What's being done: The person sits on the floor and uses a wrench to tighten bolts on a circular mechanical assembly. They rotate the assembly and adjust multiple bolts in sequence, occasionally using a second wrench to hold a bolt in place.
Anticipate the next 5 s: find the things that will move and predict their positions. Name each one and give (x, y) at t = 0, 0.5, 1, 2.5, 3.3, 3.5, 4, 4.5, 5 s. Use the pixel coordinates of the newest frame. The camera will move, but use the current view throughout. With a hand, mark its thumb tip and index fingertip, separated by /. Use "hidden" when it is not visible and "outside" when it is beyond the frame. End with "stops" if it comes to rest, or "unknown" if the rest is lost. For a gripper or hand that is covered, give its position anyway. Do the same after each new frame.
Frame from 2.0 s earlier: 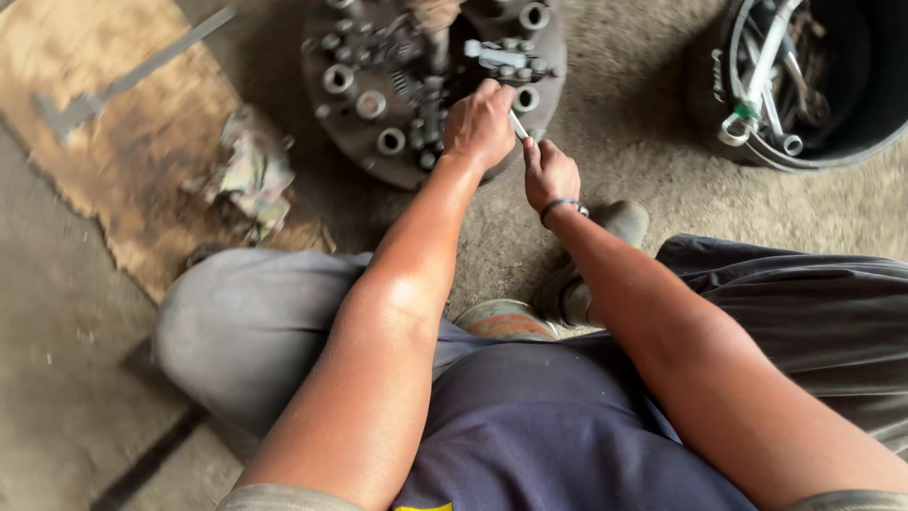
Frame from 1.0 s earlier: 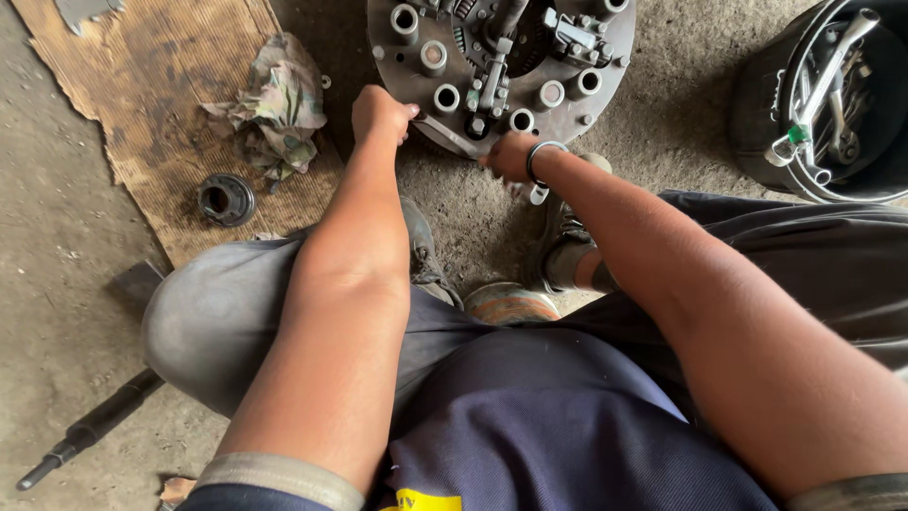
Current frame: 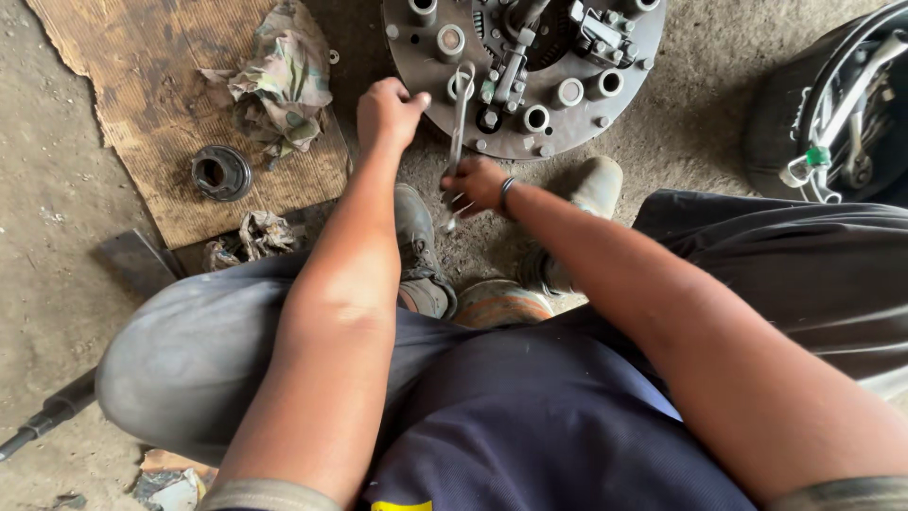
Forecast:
silver double-ended ring wrench: (455, 150) (517, 147) (542, 152) (557, 154) (484, 161) (485, 156) (486, 149) (505, 191) (567, 166)
left hand: (423, 96)/(406, 101) (431, 101)/(430, 90) (438, 106)/(433, 92) (481, 140)/(480, 132) (424, 33)/(412, 25) (423, 39)/(424, 19) (416, 36)/(412, 26) (416, 40)/(411, 22) (422, 64)/(408, 59)
right hand: (445, 182)/(443, 185) (519, 177)/(519, 182) (552, 177)/(552, 181) (552, 169)/(580, 184) (471, 167)/(497, 199) (470, 164)/(497, 196) (471, 160)/(496, 189) (491, 185)/(526, 219) (554, 174)/(592, 173)

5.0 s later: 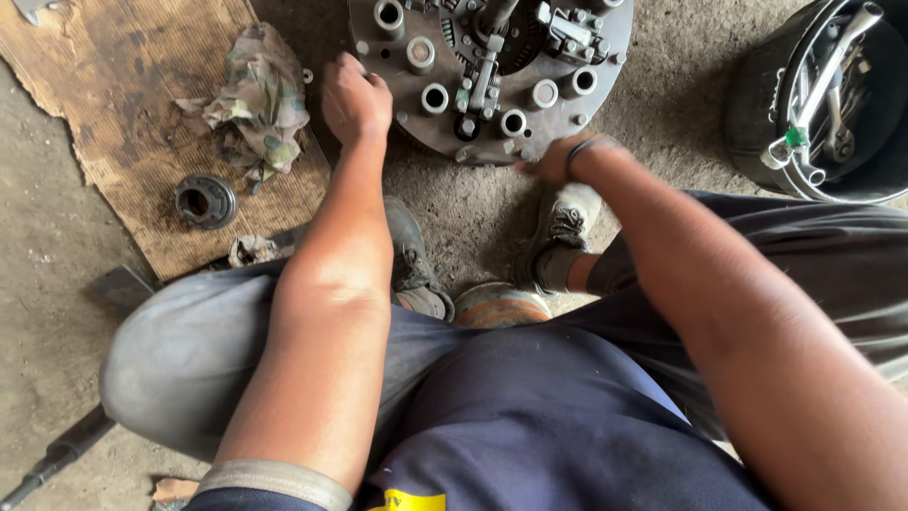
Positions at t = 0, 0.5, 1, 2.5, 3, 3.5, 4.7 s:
silver double-ended ring wrench: (528, 160) (581, 157) (578, 149) (597, 137) (591, 119) (600, 127) (599, 107)
left hand: (373, 75)/(359, 72) (407, 107)/(391, 103) (504, 148)/(480, 151) (534, 151)/(506, 152) (527, 148)/(501, 152) stops
right hand: (515, 168)/(555, 165) (567, 164)/(617, 184) (565, 151)/(615, 167) (582, 145)/(626, 150) (572, 129)/(614, 115) (626, 149)/(640, 139) (627, 123)/(635, 105)

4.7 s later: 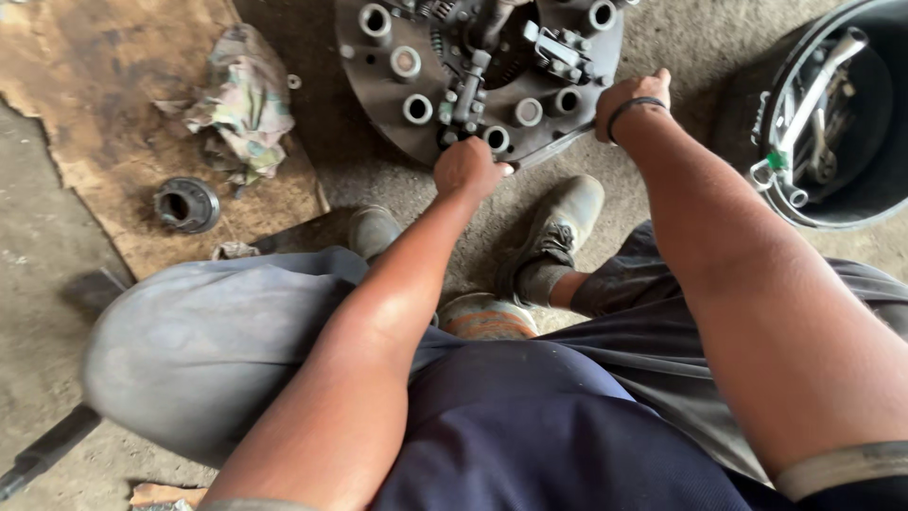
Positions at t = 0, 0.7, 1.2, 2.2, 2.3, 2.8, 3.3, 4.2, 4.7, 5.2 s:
silver double-ended ring wrench: (585, 129) (589, 151) (577, 127) (572, 129) (573, 133) (574, 210) (578, 149) (557, 212) (557, 141) (557, 147)
left hand: (510, 172)/(484, 170) (510, 180)/(483, 174) (503, 170)/(480, 170) (504, 175)/(476, 169) (503, 174)/(475, 170) (498, 178)/(472, 171) (495, 177)/(469, 162) (492, 188)/(464, 172) (485, 187)/(455, 168) (485, 185)/(458, 172)
right hand: (612, 144)/(621, 125) (617, 169)/(626, 156) (607, 141)/(616, 124) (596, 123)/(608, 108) (595, 124)/(611, 113) (585, 237)/(600, 239) (602, 153)/(610, 146) (554, 230)/(567, 223) (574, 139)/(588, 130) (574, 140)/(587, 139)

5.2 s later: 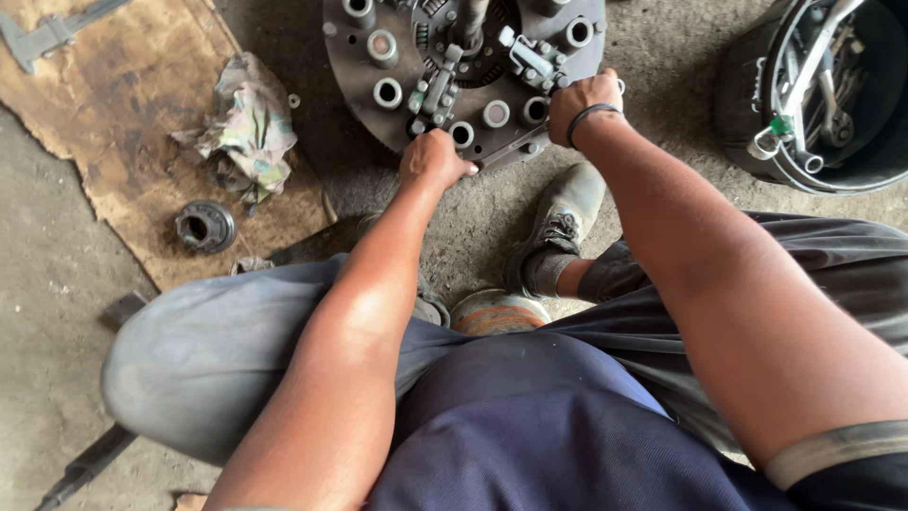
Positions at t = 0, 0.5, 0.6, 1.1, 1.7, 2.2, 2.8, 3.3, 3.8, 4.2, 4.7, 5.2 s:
silver double-ended ring wrench: (545, 129) (533, 139) (497, 152) (440, 144) (376, 181) (481, 173) (458, 176) (457, 141) (440, 142) (434, 151) stops
left hand: (476, 172)/(449, 162) (457, 164)/(450, 168) (421, 140)/(415, 147) (365, 91)/(350, 99) (362, 92)/(348, 104) (409, 145)/(409, 154) (389, 115)/(387, 139) (370, 87)/(353, 85) (343, 105)/(330, 80) (324, 75)/(307, 72) (331, 62)/(317, 56) (325, 64)/(319, 54)
right hand: (562, 122)/(576, 120) (542, 140)/(564, 138) (506, 157)/(532, 157) (444, 146)/(461, 167) (333, 207)/(336, 210) (505, 186)/(503, 193) (483, 199)/(473, 197) (479, 174)/(468, 175) (463, 176)/(453, 175) (457, 185)/(451, 184) stops

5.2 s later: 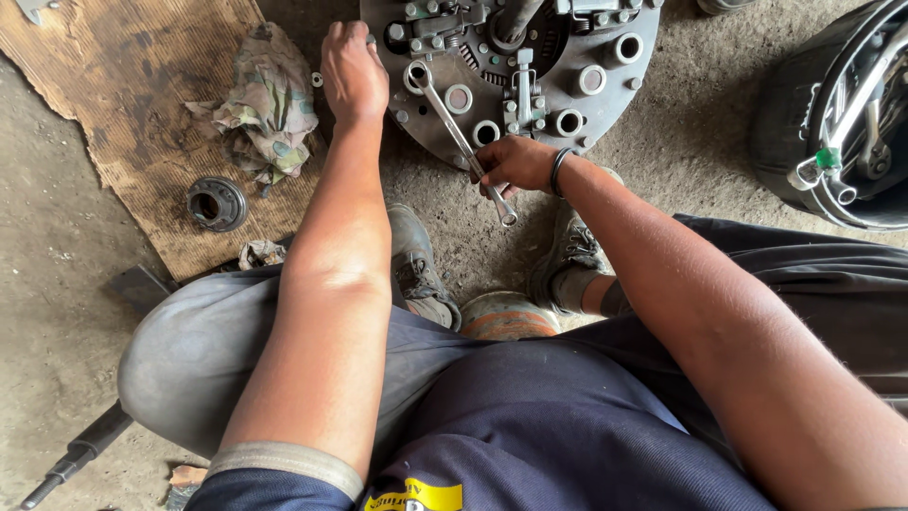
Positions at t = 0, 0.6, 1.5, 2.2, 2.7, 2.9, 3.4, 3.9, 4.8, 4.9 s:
silver double-ended ring wrench: (464, 146) (459, 143) (598, 88) (621, 61) (648, 32) (643, 20) (613, 52) (554, 155) (563, 159) (556, 166)
left hand: (367, 44)/(362, 32) (370, 41)/(359, 35) (443, 76)/(431, 63) (471, 101)/(456, 92) (475, 145)/(467, 146) (473, 148)/(470, 152) (472, 149)/(468, 151) (482, 151)/(469, 144) (468, 149)/(467, 146) (464, 147)/(465, 144)
right hand: (482, 182)/(471, 175) (480, 181)/(467, 175) (548, 121)/(587, 122) (588, 96)/(610, 90) (632, 27)/(646, 18) (625, 44)/(637, 41) (602, 81)/(602, 84) (539, 150)/(575, 178) (545, 158)/(576, 174) (541, 163)/(577, 185)

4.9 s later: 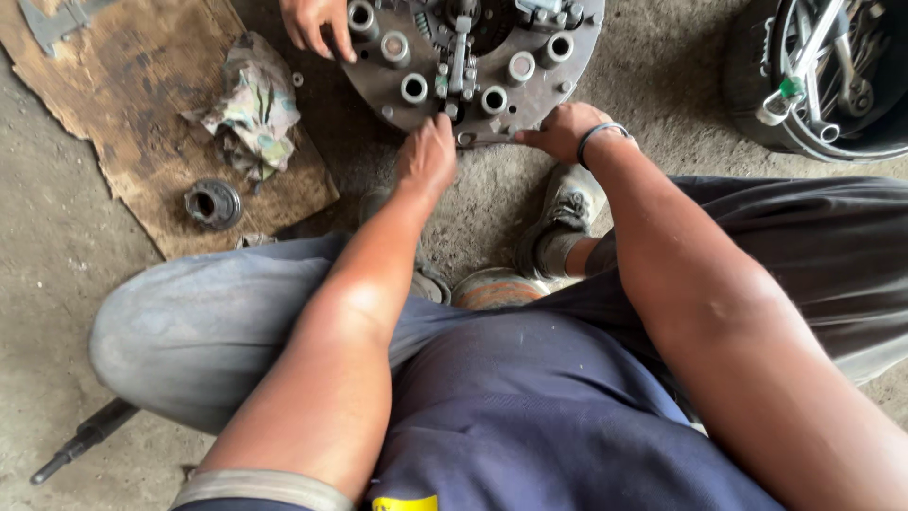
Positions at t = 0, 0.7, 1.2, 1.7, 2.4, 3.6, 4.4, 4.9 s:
silver double-ended ring wrench: (531, 138) (526, 131) (447, 207) (461, 210) (499, 159) (501, 150) stops
right hand: (513, 136)/(556, 154) (502, 139)/(546, 138) (444, 190)/(443, 222) (454, 185)/(449, 198) (475, 147)/(486, 162) (474, 136)/(486, 149) stops

